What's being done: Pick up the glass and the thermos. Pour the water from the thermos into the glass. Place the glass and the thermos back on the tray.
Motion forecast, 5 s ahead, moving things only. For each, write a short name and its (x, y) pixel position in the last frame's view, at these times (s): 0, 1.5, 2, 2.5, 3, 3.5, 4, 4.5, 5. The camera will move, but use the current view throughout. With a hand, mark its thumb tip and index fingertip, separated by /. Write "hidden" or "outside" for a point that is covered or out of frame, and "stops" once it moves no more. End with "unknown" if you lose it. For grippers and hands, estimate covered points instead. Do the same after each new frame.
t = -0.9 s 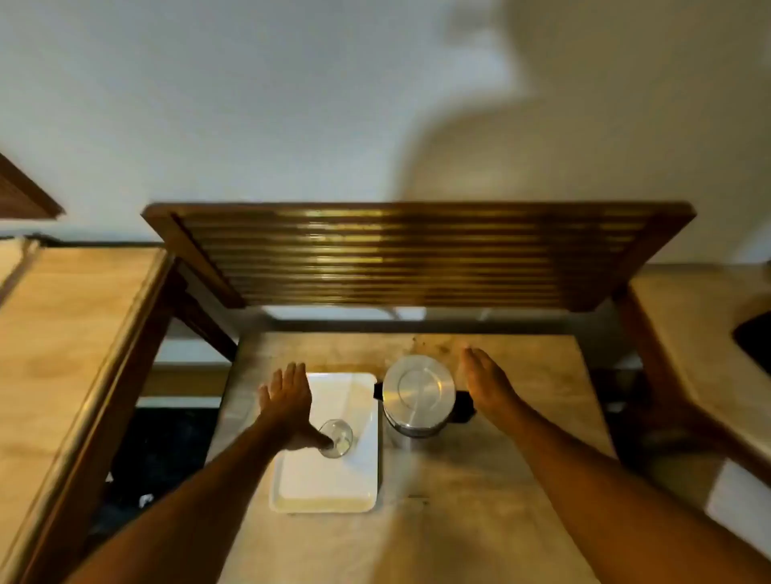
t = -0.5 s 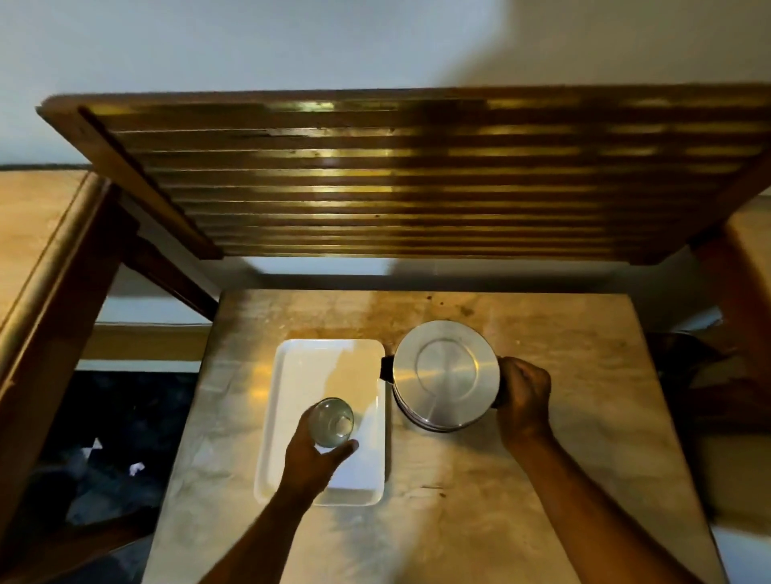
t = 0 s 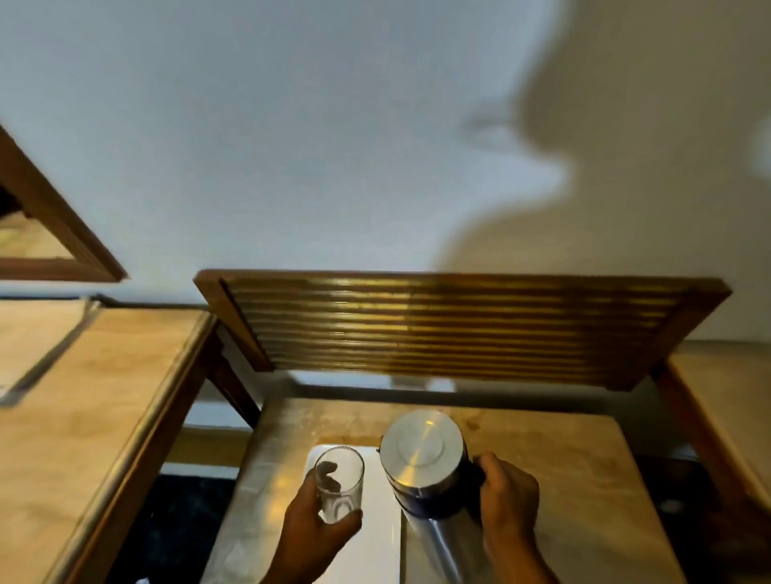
clear drinking glass: (340, 484) (324, 148) (346, 124) (342, 107) (317, 98) (322, 192) (353, 423) (362, 492) (365, 504)
steel thermos with blue handle: (434, 494) hidden hidden hidden hidden (573, 172) (464, 425) (449, 465) (451, 478)
left hand: (356, 525)/(341, 474) (437, 261)/(371, 116) (445, 214)/(373, 83) (431, 192)/(368, 73) (420, 180)/(356, 52) (387, 275)/(353, 159) (381, 459)/(362, 414) (385, 515)/(364, 475) (389, 527)/(367, 488)

